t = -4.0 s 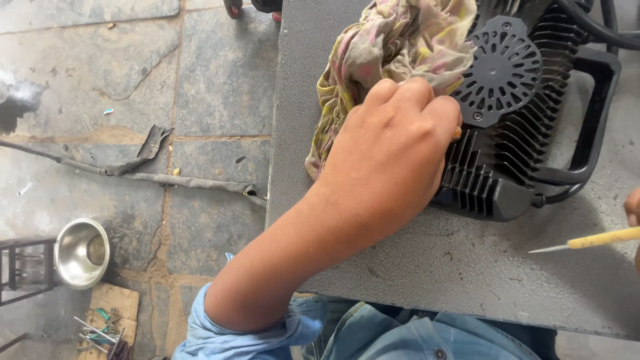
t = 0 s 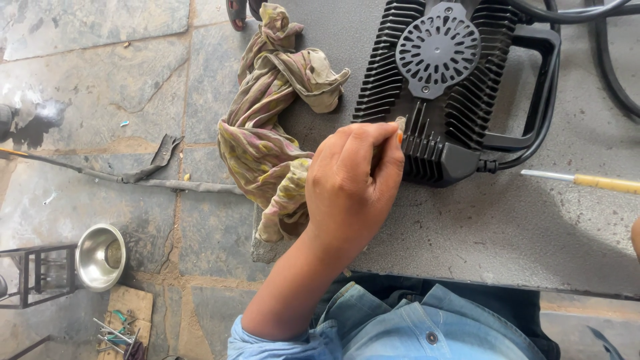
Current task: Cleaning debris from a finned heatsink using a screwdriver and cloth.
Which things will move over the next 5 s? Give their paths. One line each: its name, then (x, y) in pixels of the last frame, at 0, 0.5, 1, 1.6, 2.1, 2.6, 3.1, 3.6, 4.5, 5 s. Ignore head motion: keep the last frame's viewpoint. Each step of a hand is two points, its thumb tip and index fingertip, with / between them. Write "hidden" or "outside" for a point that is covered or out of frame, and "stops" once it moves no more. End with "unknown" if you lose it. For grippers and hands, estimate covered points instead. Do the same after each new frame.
beige cloth with pink and yellow pattern: (268, 130) (271, 130) (258, 143) (256, 154) (260, 155) (254, 152) (257, 158) (255, 151) (241, 148) (247, 144)
long yellow screwdriver: hidden hidden (558, 93) (488, 35) (480, 35) (480, 48) (475, 50) (475, 63) (500, 109) (503, 81)
left hand: (396, 137)/(389, 129) (405, 148)/(401, 126) (402, 154)/(397, 135) (397, 158)/(391, 142) (390, 156)/(386, 141) (390, 171)/(385, 157) (384, 169)/(375, 155) (392, 172)/(381, 157) (390, 162)/(369, 149) (390, 160)/(377, 152)

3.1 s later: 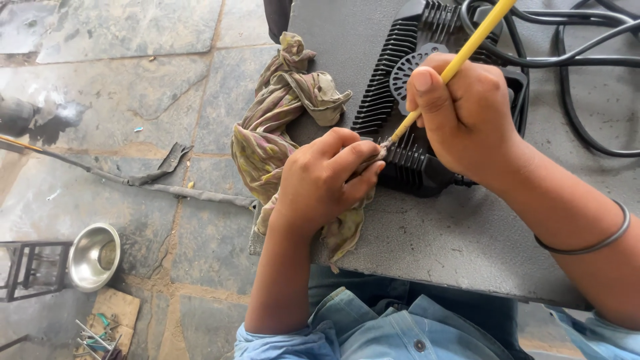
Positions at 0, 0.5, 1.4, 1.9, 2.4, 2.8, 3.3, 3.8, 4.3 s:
beige cloth with pink and yellow pattern: (272, 142) (271, 135) (258, 136) (264, 132) (269, 140) (267, 145) (266, 129) (264, 133) (263, 134)
long yellow screwdriver: (455, 66) (455, 75) (477, 119) (475, 89) (461, 61) (479, 59) (469, 55) (456, 52) (441, 56)
right hand: (418, 72)/(421, 109) (423, 74)/(424, 114) (524, 98)/(503, 94) (447, 78)/(444, 113) (410, 87)/(419, 115) (437, 65)/(437, 92) (439, 47)/(441, 86) (416, 53)/(424, 89) (403, 59)/(415, 96)

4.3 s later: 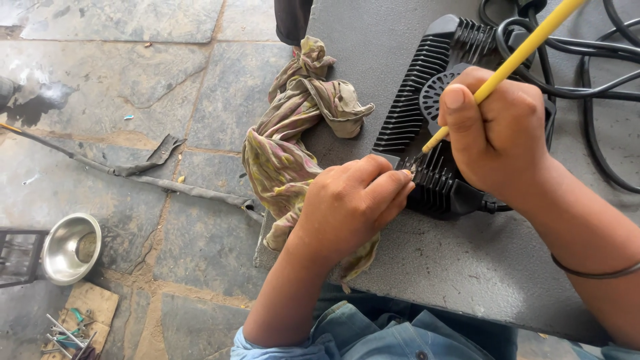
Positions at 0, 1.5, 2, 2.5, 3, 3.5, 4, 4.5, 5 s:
beige cloth with pink and yellow pattern: (284, 148) (278, 144) (290, 147) (301, 127) (304, 134) (305, 130) (302, 124) (297, 128) (292, 136)
long yellow screwdriver: (490, 86) (511, 114) (558, 114) (586, 127) (581, 135) (573, 104) (532, 95) (477, 66) (472, 61)
left hand: (413, 189)/(404, 179) (393, 204)/(381, 196) (419, 175)/(410, 164) (416, 137)/(404, 131) (431, 144)/(409, 145) (427, 159)/(420, 152) (427, 163)/(407, 159) (416, 168)/(400, 157) (420, 176)/(404, 164)
right hand: (451, 86)/(451, 122) (470, 120)/(464, 136) (626, 82)/(564, 106) (635, 111)/(592, 140) (619, 115)/(589, 147) (569, 91)/(541, 102) (470, 93)/(469, 122) (459, 88)/(439, 121) (470, 58)/(449, 102)

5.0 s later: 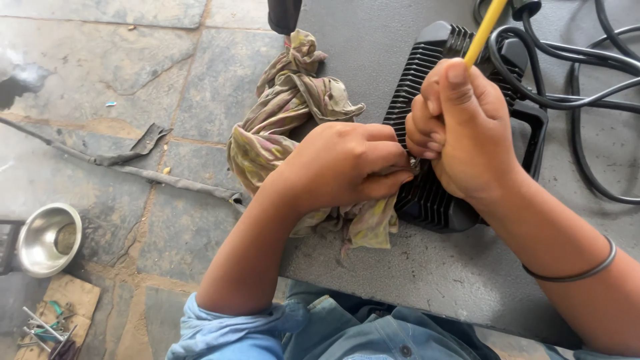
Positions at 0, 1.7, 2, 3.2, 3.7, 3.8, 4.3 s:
beige cloth with pink and yellow pattern: (275, 135) (288, 134) (290, 132) (273, 138) (268, 138) (267, 134) (270, 131)
long yellow screwdriver: (466, 65) hidden (471, 183) (500, 133) (476, 117) (495, 134) (472, 106)
left hand: (407, 181)/(391, 168) (367, 166)/(369, 167) (374, 173)/(372, 173) (386, 189)/(389, 183) (381, 186)/(384, 181) (381, 187)/(384, 179) (381, 188)/(387, 185)

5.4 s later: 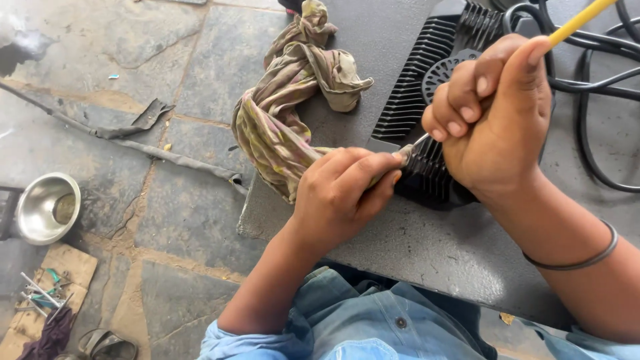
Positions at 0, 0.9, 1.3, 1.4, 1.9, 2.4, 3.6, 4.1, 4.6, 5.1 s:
long yellow screwdriver: (530, 55) (497, 71) (543, 85) (545, 86) (531, 78) (537, 84) (520, 112) (514, 125) (506, 99) (501, 86)
left hand: (396, 174)/(394, 157) (398, 177)/(393, 158) (392, 184)/(405, 173) (395, 186)/(408, 178) (393, 178)/(405, 158) (394, 179)/(402, 159) (393, 174)/(372, 181) (390, 170)/(366, 174) (404, 178)/(395, 160) (401, 183)/(389, 178)
right hand: (551, 58)/(491, 106) (493, 77)/(458, 117) (573, 82)/(506, 116) (577, 79)/(506, 116) (551, 75)/(490, 116) (562, 82)/(500, 123) (554, 115)/(490, 133) (543, 130)/(486, 136) (520, 104)/(482, 129) (470, 104)/(454, 133)

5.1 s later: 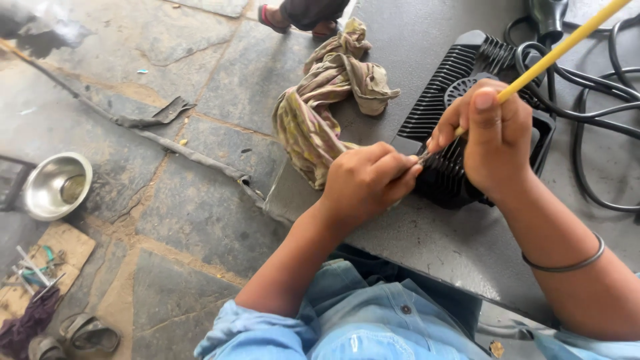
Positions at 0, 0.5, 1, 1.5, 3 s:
beige cloth with pink and yellow pattern: (315, 108) (311, 109) (306, 105) (313, 98) (335, 108)
long yellow screwdriver: (515, 87) (534, 88) (547, 107) (526, 79) (482, 172)
left hand: (420, 169)/(410, 164) (414, 170)/(399, 168) (407, 158)/(388, 157) (414, 155)/(396, 155) unknown
right hand: (490, 97)/(470, 128) (573, 74)/(502, 105) (580, 98)/(521, 140) (558, 69)/(497, 124) (525, 128)/(517, 170)

